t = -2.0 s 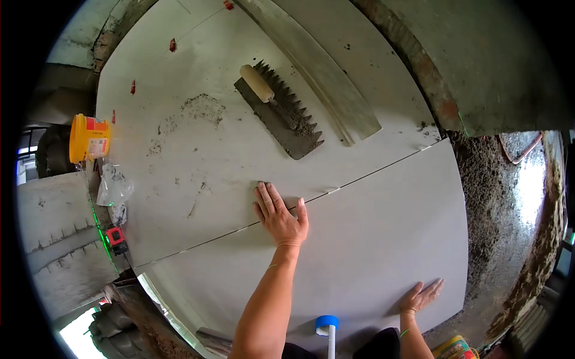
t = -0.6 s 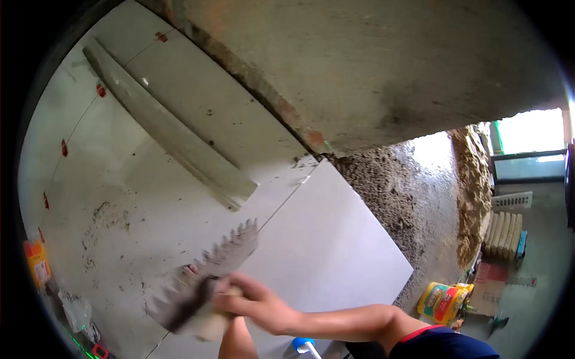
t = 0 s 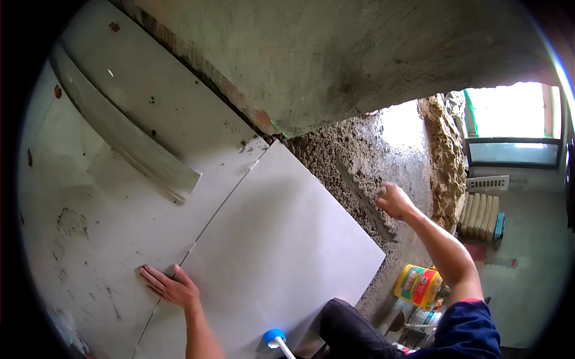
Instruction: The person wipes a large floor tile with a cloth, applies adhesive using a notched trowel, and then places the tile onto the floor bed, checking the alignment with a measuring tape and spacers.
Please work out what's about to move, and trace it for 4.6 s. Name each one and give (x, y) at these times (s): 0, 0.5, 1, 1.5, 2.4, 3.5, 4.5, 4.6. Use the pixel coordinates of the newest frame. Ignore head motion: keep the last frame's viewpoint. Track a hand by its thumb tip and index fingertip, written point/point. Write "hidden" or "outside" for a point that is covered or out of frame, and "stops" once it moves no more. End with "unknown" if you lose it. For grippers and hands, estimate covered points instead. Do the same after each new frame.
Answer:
notched trowel with wooden handle: (367, 197) (361, 205) (392, 206) (381, 214) (395, 215) hidden (388, 224) (388, 224)
rectangular tile beater with long white handle: outside outside outside outside outside outside (445, 200) (439, 197)
right hand: (378, 196)/(380, 189) (369, 205)/(370, 204) (396, 208)/(395, 208) (389, 216)/(391, 213) (402, 220)/(406, 211) outside (420, 219)/(418, 230) (418, 213)/(417, 223)

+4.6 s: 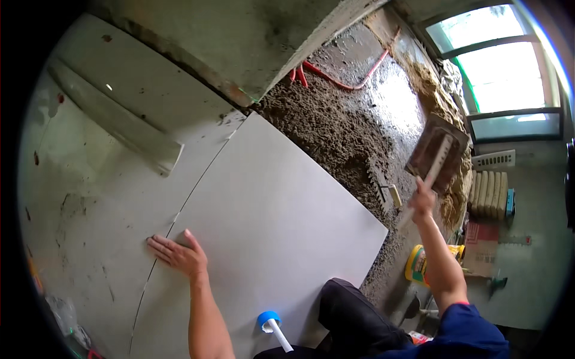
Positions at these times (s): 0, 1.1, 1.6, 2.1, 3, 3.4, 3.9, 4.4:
rectangular tile beater with long white handle: (437, 155) (367, 166) (376, 148) (367, 165) (361, 157) (309, 221) (245, 270) (245, 270)
right hand: (419, 179)/(419, 191) (363, 183)/(363, 190) (369, 180)/(371, 187) (343, 208)/(347, 213) (351, 207)/(355, 211) (339, 279)/(342, 281) (239, 158)/(233, 136) (240, 136)/(239, 117)

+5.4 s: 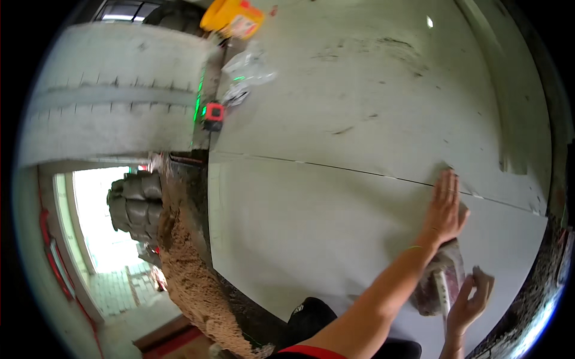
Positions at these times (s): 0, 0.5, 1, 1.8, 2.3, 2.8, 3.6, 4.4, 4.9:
left hand: (467, 210)/(453, 176) (291, 236)/(281, 223) (219, 165)/(214, 159) (216, 159)/(219, 154) (223, 195)/(217, 191) (270, 271)/(258, 275) (265, 190)/(252, 196) (274, 169)/(249, 183) (278, 170)/(255, 185)
right hand: (472, 279)/(475, 271) (314, 217)/(315, 196) (315, 219)/(317, 191) (312, 222)/(314, 198) (306, 224)/(314, 201) (319, 199)/(329, 176) (345, 205)/(357, 181) (355, 209)/(362, 182) (226, 30)/(219, 16)

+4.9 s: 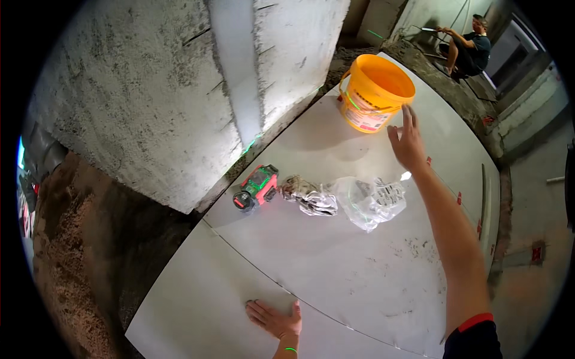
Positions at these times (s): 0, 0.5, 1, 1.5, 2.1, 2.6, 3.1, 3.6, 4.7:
yellow plastic bucket: (376, 93) (374, 97) (424, 134) outside outside stops
left hand: (295, 304)/(253, 304) (290, 310)/(259, 305) (288, 301)/(256, 298) (299, 350)/(288, 334) outside unknown
right hand: (392, 128)/(405, 106) (373, 116)/(384, 103) (464, 182)/(466, 169) outside outside outside outside outside outside

